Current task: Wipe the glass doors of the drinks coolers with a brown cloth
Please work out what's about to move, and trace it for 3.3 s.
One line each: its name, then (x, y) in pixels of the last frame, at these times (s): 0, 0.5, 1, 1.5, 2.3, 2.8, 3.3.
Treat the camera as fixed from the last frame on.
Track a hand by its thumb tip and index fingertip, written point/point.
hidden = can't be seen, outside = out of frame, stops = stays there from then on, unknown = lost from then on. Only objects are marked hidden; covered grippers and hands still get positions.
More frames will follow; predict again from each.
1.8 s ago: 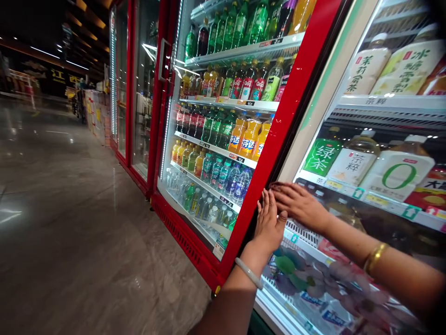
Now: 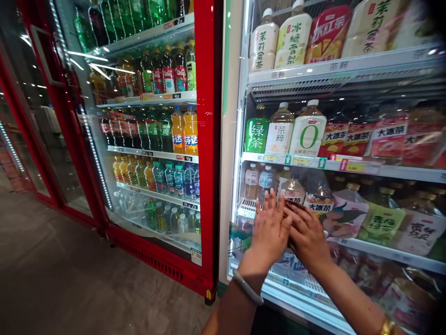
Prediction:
brown cloth: (292, 221) (329, 212) (365, 210) (441, 219) (436, 213) outside outside
left hand: (291, 218)/(283, 194) (339, 240)/(316, 204) (389, 252)/(341, 211) outside/(443, 230) outside/(417, 220) outside/(413, 219) outside/(404, 214)
right hand: (287, 226)/(280, 217) (321, 223)/(317, 208) (342, 235)/(354, 213) (415, 230)/outside (402, 231)/(423, 209) (425, 234)/outside (431, 237)/outside

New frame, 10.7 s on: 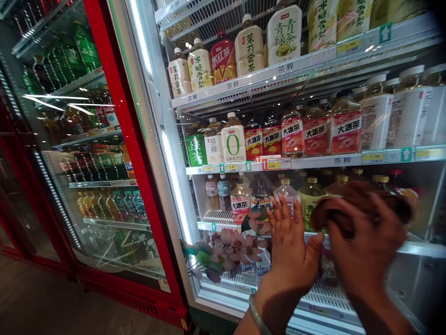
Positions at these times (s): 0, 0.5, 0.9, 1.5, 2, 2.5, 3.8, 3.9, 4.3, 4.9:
brown cloth: (352, 208) (375, 211) (398, 213) (402, 221) (410, 226) (423, 219) outside outside outside outside
left hand: (319, 235)/(295, 200) (336, 242)/(310, 203) (340, 242)/(314, 203) (346, 244)/(321, 205) (357, 250)/(335, 210) (403, 266)/(376, 218) outside (436, 226)/outside (444, 225)/outside outside
right hand: (328, 217)/(339, 198) (349, 216)/(368, 201) (373, 218)/(394, 201) (383, 225)/(396, 213) (395, 229)/(404, 217) (398, 230)/(408, 207) (445, 223)/(441, 194) outside outside outside

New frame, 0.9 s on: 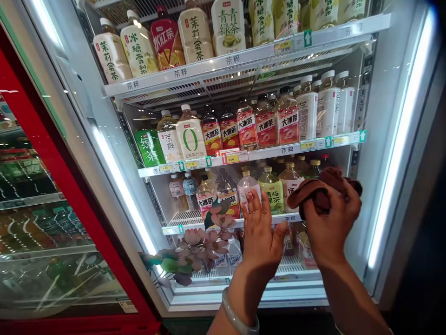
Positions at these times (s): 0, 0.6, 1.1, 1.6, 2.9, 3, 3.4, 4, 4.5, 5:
brown cloth: (321, 191) (324, 196) (329, 199) (335, 193) (361, 179) (371, 174) (388, 168) (388, 158) (379, 139) (353, 109)
left hand: (283, 223)/(264, 192) (288, 224)/(269, 193) (296, 226)/(280, 196) (324, 232)/(308, 197) (357, 204)/(352, 169) (342, 196)/(351, 170) (347, 195)/(375, 170) (379, 196)/(383, 153) (360, 172)/(361, 128) (330, 141)/(326, 100)
right hand: (306, 197)/(318, 182) (313, 202)/(320, 191) (321, 203)/(325, 193) (322, 204)/(327, 184) (347, 194)/(344, 172) (363, 191)/(349, 172) (366, 188)/(374, 168) (371, 165)/(372, 147) (378, 133)/(383, 110) (345, 118)/(349, 92)

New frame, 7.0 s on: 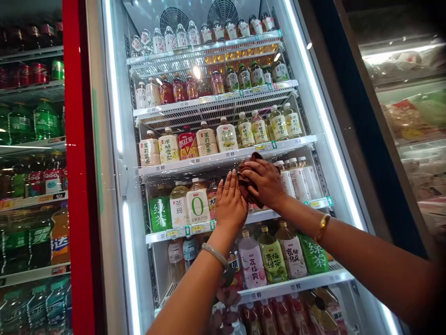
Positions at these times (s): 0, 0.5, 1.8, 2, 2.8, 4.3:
brown cloth: (252, 180) (245, 194) (219, 196) (221, 197) (210, 207) (175, 218)
left hand: (241, 194)/(240, 173) (233, 199)/(228, 178) (207, 205)/(204, 185) (199, 205)/(196, 184) (189, 212)/(185, 192) (155, 223)/(155, 201)
right hand: (249, 183)/(244, 173) (239, 197)/(232, 190) (211, 214)/(204, 195) (215, 209)/(210, 197) (203, 218)/(192, 211) (166, 225)/(159, 219)

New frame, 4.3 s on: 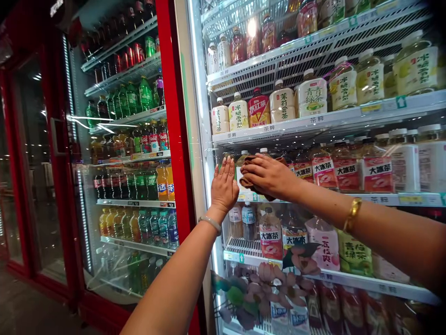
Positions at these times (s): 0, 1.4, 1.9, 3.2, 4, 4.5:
brown cloth: (256, 177) (238, 184) (247, 193) (283, 165) (332, 158) (390, 148)
left hand: (233, 180)/(235, 160) (218, 179)/(214, 163) (218, 180)/(214, 163) (266, 169)/(262, 149) (287, 173)/(282, 150) (354, 171)/(360, 140)
right hand: (249, 182)/(242, 176) (230, 193)/(223, 187) (241, 205)/(234, 200) (275, 173)/(269, 163) (323, 168)/(313, 156) (375, 164)/(364, 150)

